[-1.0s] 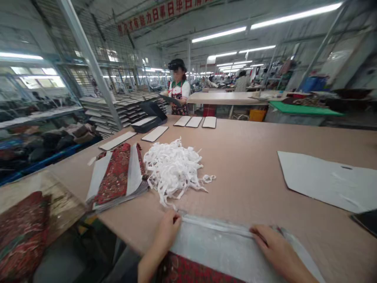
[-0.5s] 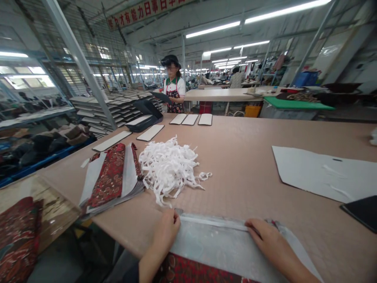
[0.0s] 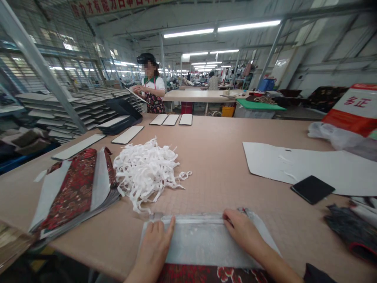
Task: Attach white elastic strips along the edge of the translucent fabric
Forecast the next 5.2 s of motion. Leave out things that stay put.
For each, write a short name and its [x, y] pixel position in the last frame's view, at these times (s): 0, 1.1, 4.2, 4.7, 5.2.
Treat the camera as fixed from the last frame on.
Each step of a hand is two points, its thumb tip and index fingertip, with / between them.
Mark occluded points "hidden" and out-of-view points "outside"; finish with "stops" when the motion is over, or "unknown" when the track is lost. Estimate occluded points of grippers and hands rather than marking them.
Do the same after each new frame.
left hand: [159, 232]/[173, 218] [204, 231]/[210, 226] unknown
right hand: [228, 220]/[226, 223] [253, 219]/[249, 221] unknown

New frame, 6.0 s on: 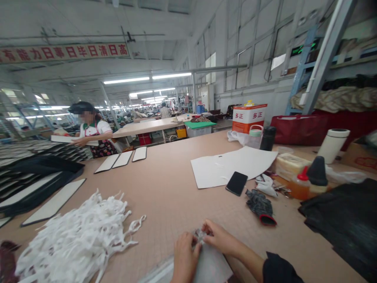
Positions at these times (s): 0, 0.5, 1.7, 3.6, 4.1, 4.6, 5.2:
translucent fabric panel with red floral side: [200, 269] [205, 266] [179, 272] [198, 250] [198, 250] [198, 250] [186, 276]
black smartphone: [237, 183] [237, 183] [237, 183] [222, 184] [218, 186] [219, 189] [222, 196]
right hand: [208, 239]/[204, 233] [206, 235]/[201, 229] [205, 232]/[204, 231] [226, 186]/[223, 177] [223, 187]/[223, 182] [223, 191]/[223, 184] [198, 246]/[194, 244]

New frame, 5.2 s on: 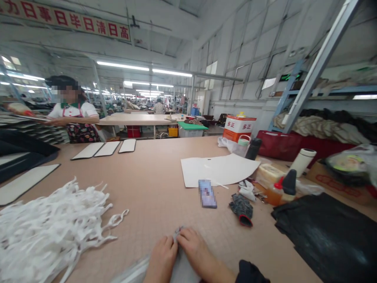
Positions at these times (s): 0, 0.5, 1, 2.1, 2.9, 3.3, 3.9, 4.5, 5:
translucent fabric panel with red floral side: [180, 271] [171, 278] outside outside outside outside outside outside outside
left hand: [172, 251]/[178, 248] [162, 260]/[166, 262] [141, 277]/[143, 282] outside outside outside outside outside outside
right hand: [181, 245]/[178, 243] [182, 254]/[181, 251] [159, 271]/[157, 271] [168, 264]/[164, 272] outside outside outside outside outside

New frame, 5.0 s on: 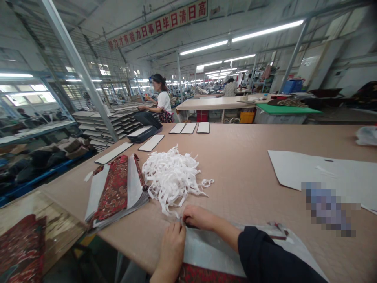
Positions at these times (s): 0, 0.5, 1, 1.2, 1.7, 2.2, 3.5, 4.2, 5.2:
translucent fabric panel with red floral side: [218, 252] [218, 253] [218, 253] [237, 248] [235, 256] [211, 268] hidden hidden hidden
white elastic strip: hidden hidden hidden hidden hidden hidden [229, 188] [257, 167] [266, 159]
left hand: [179, 234]/[185, 227] [179, 234]/[186, 225] [181, 230]/[189, 224] [182, 228]/[189, 225] [206, 233]/[210, 230] [208, 253]/[214, 246] [188, 191]/[187, 177] [175, 191]/[173, 177] [250, 159]/[248, 165]
right hand: [187, 222]/[182, 224] [187, 220]/[182, 219] [188, 217]/[184, 216] [209, 233]/[206, 234] [261, 244]/[253, 243] [220, 208]/[215, 205] [249, 187]/[243, 184] [286, 157]/[286, 161] [298, 143]/[296, 145]

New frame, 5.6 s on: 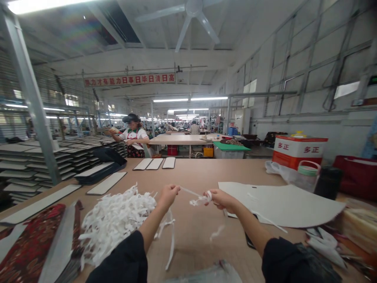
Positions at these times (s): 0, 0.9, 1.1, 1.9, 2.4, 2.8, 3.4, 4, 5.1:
white elastic strip: [191, 193] [185, 218] [176, 232] [153, 269] [162, 255] [181, 279] outside outside outside
left hand: [179, 187]/[180, 192] [186, 220]/[184, 220] [175, 240]/[174, 226] [144, 247]/[147, 246] [159, 270]/[165, 273] outside outside outside outside
right hand: [206, 194]/[206, 196] [190, 221]/[187, 221] [184, 234]/[182, 236] outside [165, 242]/[167, 241] [209, 262]/[213, 260] [211, 273]/[212, 277] [207, 281]/outside [208, 276]/[207, 280]

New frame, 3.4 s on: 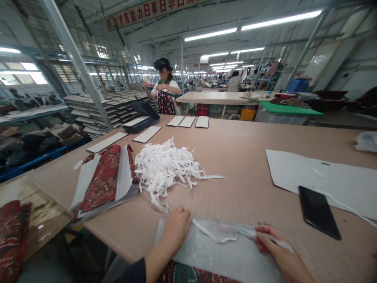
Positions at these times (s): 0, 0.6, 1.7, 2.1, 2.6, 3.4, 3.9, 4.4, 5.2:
white elastic strip: [227, 237] [212, 228] [215, 227] [214, 226] [209, 223] [215, 222] stops
left hand: [188, 220]/[191, 219] [172, 220]/[174, 223] [174, 229]/[183, 220] [179, 231]/[196, 221] [213, 234]/[220, 224] [225, 237]/[236, 227] [224, 236]/[234, 228] [189, 221]/[195, 224] [268, 235]/[272, 235]
right hand: [258, 231]/[255, 231] [251, 234]/[249, 235] [252, 231]/[249, 232] [253, 231]/[249, 232] [252, 231]/[248, 232] [281, 235]/[276, 230] [257, 237]/[248, 230] [287, 241]/[279, 239] [287, 240]/[279, 239]

